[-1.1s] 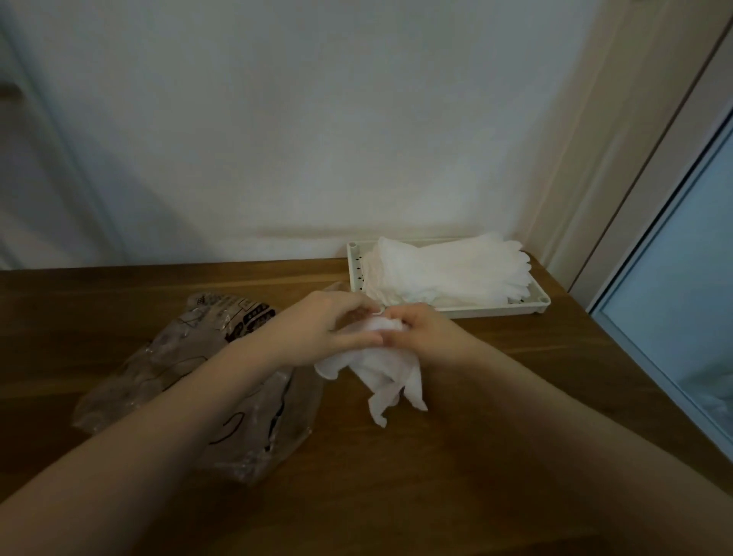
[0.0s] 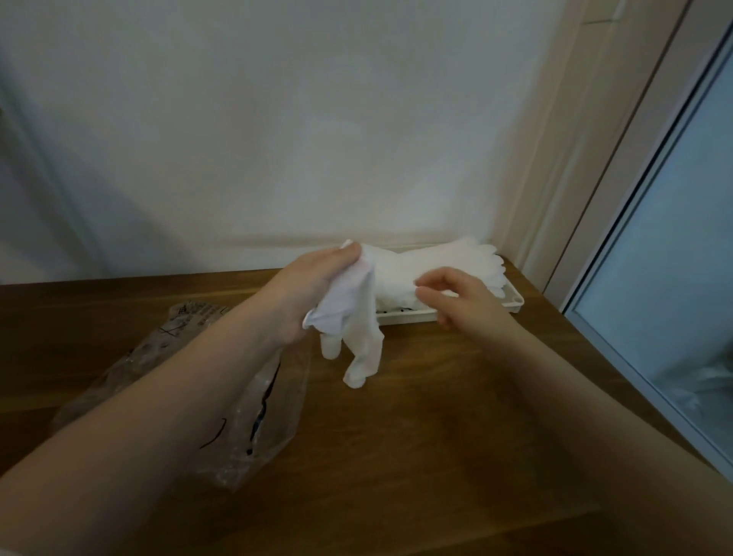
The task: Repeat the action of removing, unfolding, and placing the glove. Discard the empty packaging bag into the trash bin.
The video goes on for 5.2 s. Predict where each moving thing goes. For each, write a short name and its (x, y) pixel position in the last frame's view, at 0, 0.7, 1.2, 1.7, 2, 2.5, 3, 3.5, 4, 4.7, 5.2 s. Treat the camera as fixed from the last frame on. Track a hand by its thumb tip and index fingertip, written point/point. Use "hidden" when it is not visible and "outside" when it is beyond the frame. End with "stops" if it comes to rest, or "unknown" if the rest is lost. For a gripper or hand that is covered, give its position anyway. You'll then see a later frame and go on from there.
white glove: (349, 307) (423, 253) (468, 196) (429, 248) (430, 253) (423, 262) (439, 264) stops
clear printed plastic packaging bag: (206, 395) (206, 395) (206, 395) (206, 395) (206, 395) (206, 395) (206, 395) (186, 434) (326, 318) (407, 295) (420, 268)
left hand: (361, 241)/(370, 265) (415, 214)/(410, 239) (444, 189)/(447, 209) (396, 284)/(387, 293) (422, 264)/(405, 264) (396, 287)/(381, 255) (321, 246)/(323, 258) (293, 327)/(271, 341) (275, 186)/(262, 190) (366, 272)/(391, 276) (438, 333)/(457, 268)
right hand: (416, 287)/(412, 282) (442, 251)/(433, 254) (472, 223)/(474, 217) (462, 263)/(464, 275) (428, 230)/(429, 242) (440, 278)/(451, 257) (365, 285)/(359, 287) (339, 326)/(331, 316) (393, 308)/(328, 262) (414, 280)/(415, 257) (484, 249)/(432, 233)

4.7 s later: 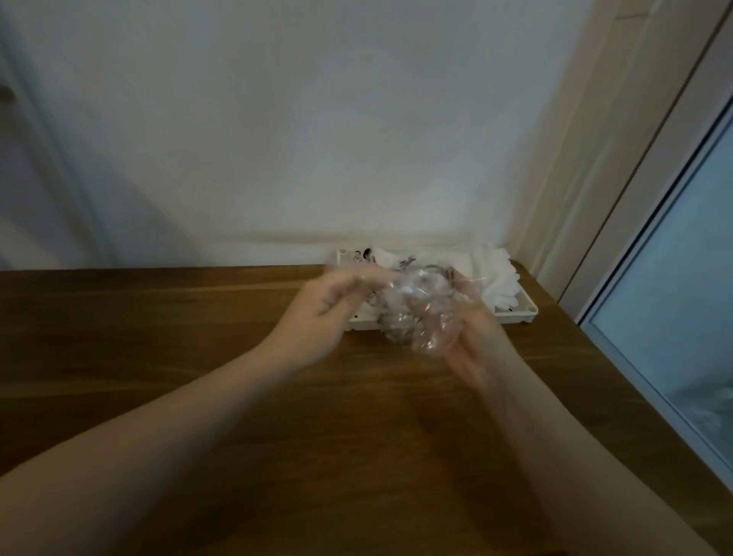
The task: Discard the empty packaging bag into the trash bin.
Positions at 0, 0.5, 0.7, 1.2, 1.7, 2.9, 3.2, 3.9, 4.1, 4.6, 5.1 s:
clear printed plastic packaging bag: (415, 300) (428, 273) (390, 265) (103, 341) outside outside outside hidden hidden hidden hidden
white perforated tray with glove stack: (435, 292) (435, 292) (435, 292) (435, 292) (435, 292) (435, 292) (435, 292) (435, 292) (438, 292) (451, 292) (468, 289)
left hand: (372, 275)/(397, 280) (445, 342)/(468, 275) (418, 346)/(428, 277) (90, 419)/(96, 402) unknown
right hand: (422, 285)/(425, 260) (498, 256)/(443, 237) (399, 264)/(401, 249) (119, 334)/(105, 322) outside outside outside (458, 329)/(450, 315) (515, 303)/(538, 290) (548, 304)/(544, 293) (565, 307)/(552, 287)

